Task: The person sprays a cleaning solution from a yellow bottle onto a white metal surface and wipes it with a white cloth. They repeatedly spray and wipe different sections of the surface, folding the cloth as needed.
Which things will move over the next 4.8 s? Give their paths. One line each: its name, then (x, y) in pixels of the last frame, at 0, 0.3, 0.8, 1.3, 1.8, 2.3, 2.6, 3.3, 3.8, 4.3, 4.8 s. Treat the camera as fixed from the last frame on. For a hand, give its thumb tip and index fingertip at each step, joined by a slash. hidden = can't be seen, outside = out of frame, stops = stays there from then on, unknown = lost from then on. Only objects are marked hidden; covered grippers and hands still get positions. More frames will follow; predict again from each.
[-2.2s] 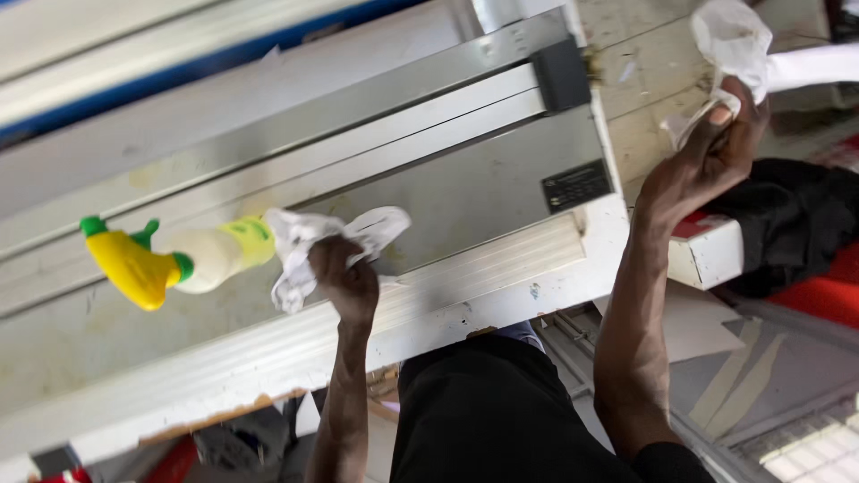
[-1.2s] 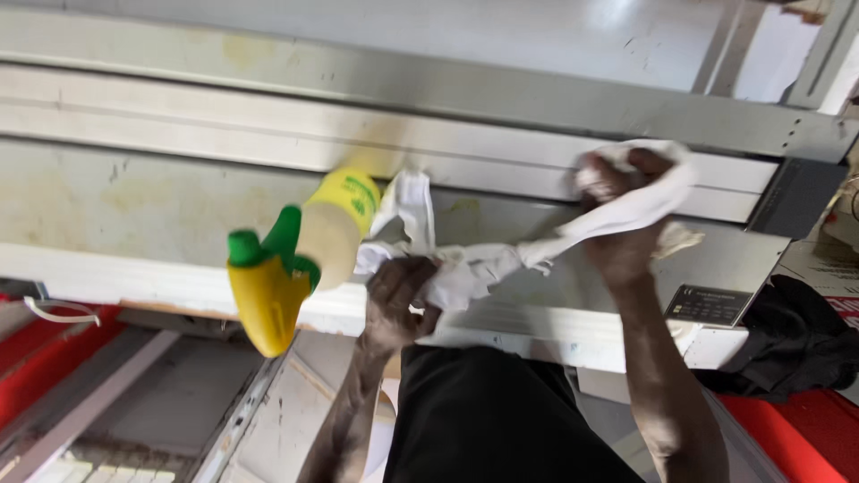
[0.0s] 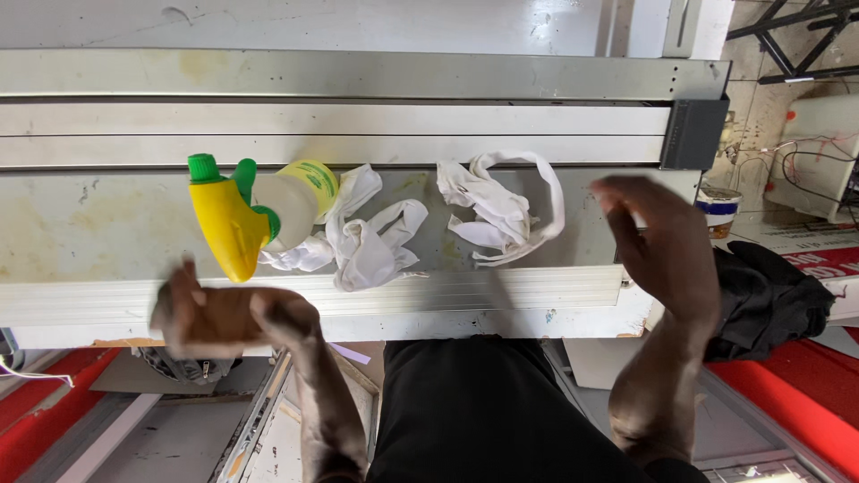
spray bottle with yellow and green trigger head: (268, 212) (268, 212) (268, 212) (268, 212) (268, 212) (268, 212) (268, 212) (268, 212) (268, 212) (263, 195) (206, 200)
long frayed white cloth: (497, 208) (474, 200) (483, 218) (432, 213) (518, 157) (485, 177) (452, 203) (498, 258) (485, 223) (448, 194) (446, 194)
left hand: (279, 290)/(185, 282) (443, 229)/(438, 192) (441, 208)/(432, 190) (327, 178)/(343, 153) (430, 226)/(420, 162) (462, 178)/(460, 184) (455, 206)/(423, 143) (490, 275)/(472, 272) (368, 307)/(319, 329) (282, 216)/(255, 184) (269, 192)/(263, 165)
right hand: (605, 215)/(585, 195) (470, 215)/(468, 202) (524, 248)/(522, 209) (539, 239)/(539, 229) (621, 142)/(607, 117) (537, 187)/(548, 179) (489, 243)/(534, 166) (554, 241)/(539, 215) (512, 185)/(512, 178) (479, 170)/(463, 134) (465, 142)/(474, 139)

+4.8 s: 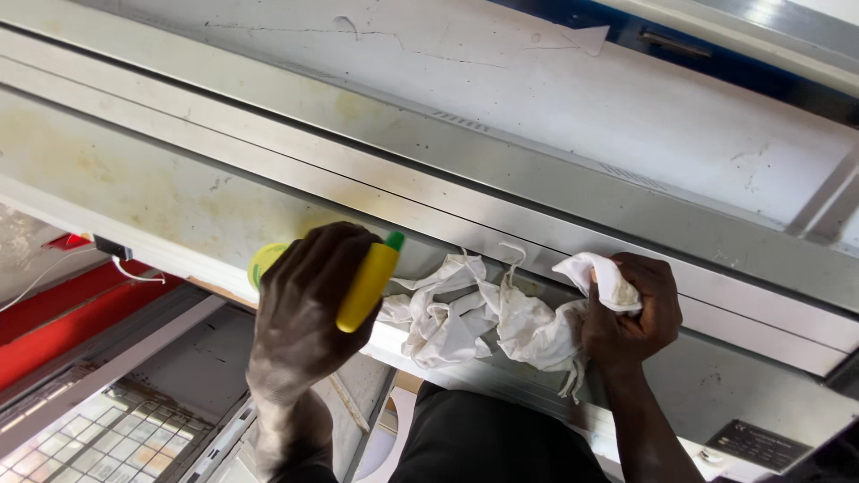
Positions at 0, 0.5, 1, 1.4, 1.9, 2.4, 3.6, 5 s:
spray bottle with yellow and green trigger head: (319, 275) (447, 286) (543, 310) (597, 320) (588, 347) (460, 383) (265, 317) (209, 267)
long frayed white cloth: (553, 315) (627, 331) (688, 349) (689, 349) (675, 348) hidden (804, 341) (653, 302)
left hand: (380, 284)/(384, 260) (510, 303)/(485, 312) (585, 334)/(600, 330) (676, 366)/(641, 349) (649, 401)/(628, 389) (489, 399)/(502, 376) (246, 325)/(218, 301) (204, 271)/(161, 261)
right hand: (599, 275)/(612, 279) (754, 330)/(762, 343) (810, 384)/(819, 398) (788, 393)/(806, 405) (791, 423)/(799, 411) unknown

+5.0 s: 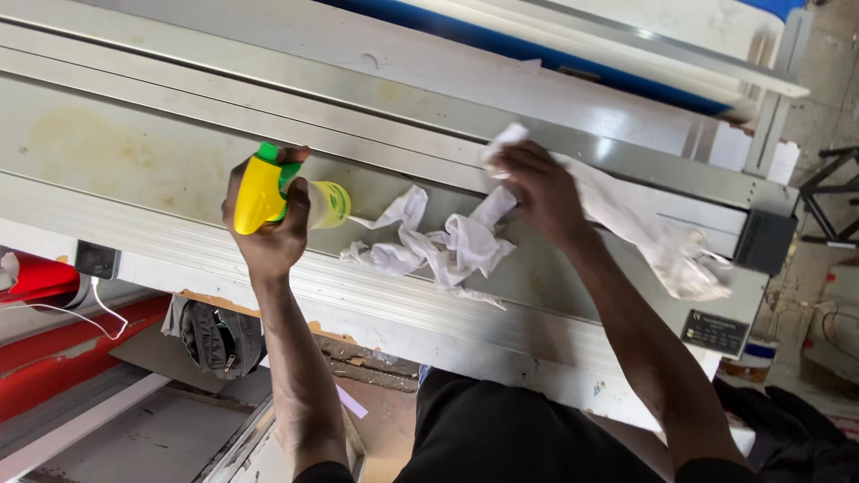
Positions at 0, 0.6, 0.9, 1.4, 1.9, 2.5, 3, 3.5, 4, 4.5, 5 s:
long frayed white cloth: (617, 215) (502, 167) (568, 170) (544, 155) (531, 150) (533, 157) (525, 157) (531, 155) (524, 158) (529, 159) (521, 157)
left hand: (307, 182)/(288, 159) (302, 182)/(278, 162) (300, 180)/(251, 155) (437, 195)/(407, 156) (422, 134)/(409, 90) (396, 240)/(367, 242) (399, 179)/(368, 149) (385, 135)/(378, 129) (384, 131)/(381, 122) (373, 125)/(359, 102) (347, 129)/(317, 99)
right hand: (520, 186)/(496, 170) (430, 221)/(413, 178) (517, 193)/(509, 174) (531, 121)/(513, 124) (430, 137)/(436, 112) (411, 141)/(409, 107) (414, 142)/(392, 107) (407, 151)/(407, 134) (405, 143)/(385, 125) (395, 139)/(382, 110) (399, 126)/(381, 125)

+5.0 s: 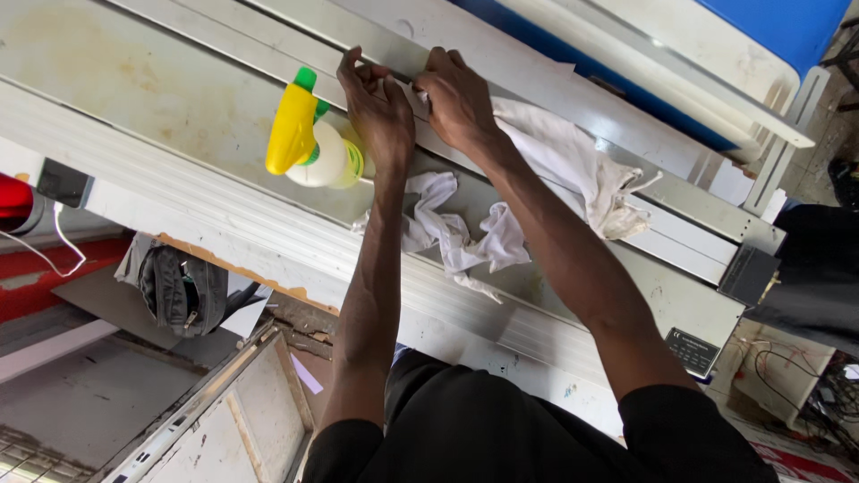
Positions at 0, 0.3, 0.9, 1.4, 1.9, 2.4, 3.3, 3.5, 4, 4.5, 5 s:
long frayed white cloth: (550, 154) (550, 153) (520, 132) (530, 130) (735, 271) (706, 258) (725, 260) (733, 239) (599, 217) (800, 292) (793, 286)
left hand: (385, 90)/(361, 52) (383, 86)/(367, 54) (375, 81)/(376, 63) (378, 90)/(387, 84) (412, 104)/(419, 90) (584, 230)/(594, 203) (536, 211)/(534, 211) (519, 228)/(515, 227) (515, 223)/(511, 222) (532, 212)/(529, 212) (513, 225)/(509, 222)
right hand: (433, 100)/(416, 95) (420, 88)/(405, 77) (448, 99)/(410, 71) (466, 112)/(434, 104) (770, 261)/(740, 245) (692, 246)/(711, 225) (723, 262)/(711, 242) (666, 253)/(699, 227) (587, 247)/(581, 206) (803, 307)/(823, 290) (799, 293)/(800, 294)

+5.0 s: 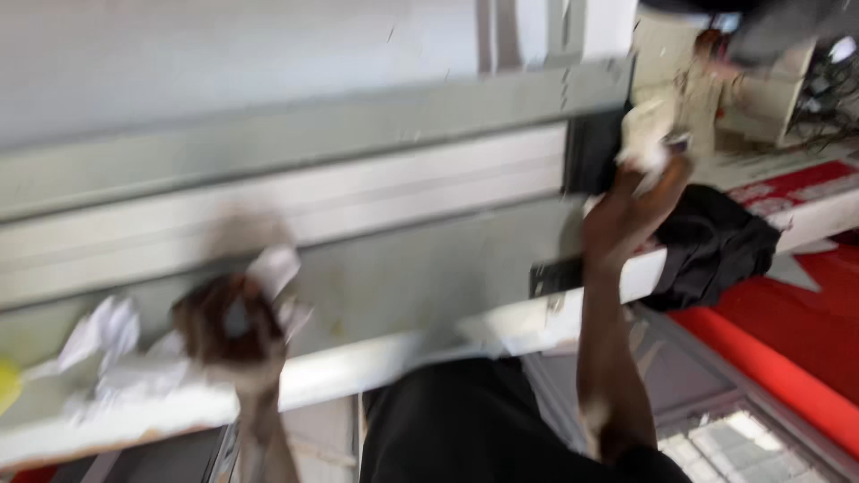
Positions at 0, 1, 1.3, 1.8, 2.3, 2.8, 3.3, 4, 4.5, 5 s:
long frayed white cloth: (647, 145) (609, 136) (545, 195) (498, 267) (423, 361) (401, 324) (403, 289) (325, 261) (233, 281) (146, 259)
left hand: (244, 291)/(240, 287) (254, 306)/(241, 302) (260, 287)/(242, 280) (235, 348)/(220, 342) (281, 376)/(260, 368) (165, 349)/(128, 334) (178, 328)/(178, 341) (102, 358)/(110, 372) (91, 368)/(95, 381) (76, 378)/(81, 396)
right hand: (651, 163)/(663, 147) (614, 158)/(607, 129) (472, 208)/(440, 191) (446, 279)/(430, 213) (310, 391)/(290, 349) (235, 287)/(173, 284) (229, 263)/(188, 270) (133, 292)/(75, 306) (56, 294)/outside outside

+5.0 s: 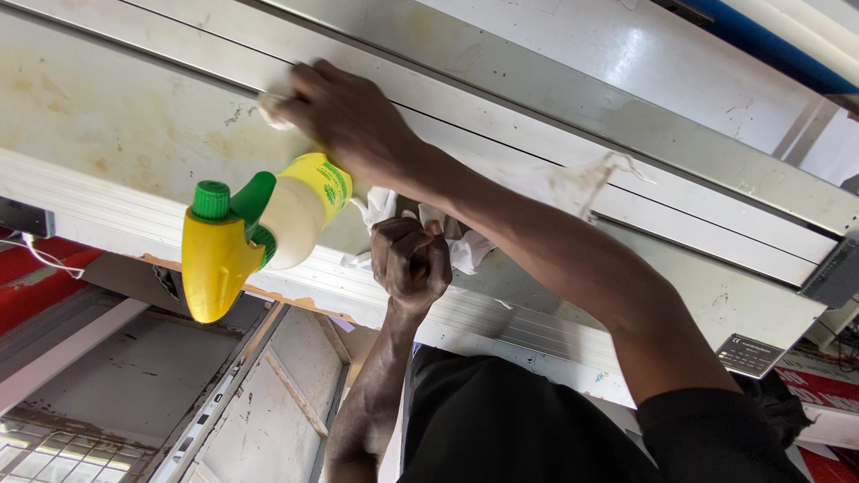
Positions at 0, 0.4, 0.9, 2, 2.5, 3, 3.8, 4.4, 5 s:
spray bottle with yellow and green trigger head: (275, 225) (275, 225) (275, 225) (162, 200) (153, 201) (169, 225) (470, 231) (534, 268) (551, 253)
long frayed white cloth: (510, 174) (462, 160) (466, 163) (371, 134) (382, 129) (402, 146) (570, 248) (855, 374) (629, 289)
left hand: (430, 231)/(431, 247) (426, 234)/(427, 243) (402, 258)/(382, 268) (248, 176)/(161, 195) (238, 176)/(143, 199) (239, 189)/(148, 207) (491, 204)/(410, 227) (562, 248)/(473, 249) (574, 238)/(511, 233)
right hand: (315, 122)/(277, 113) (253, 121)/(236, 91) (265, 92)/(234, 93) (272, 110)/(220, 114) (206, 76)/(215, 93) (333, 127)/(279, 135) (571, 210)/(571, 218) outside (575, 265)/(602, 233)

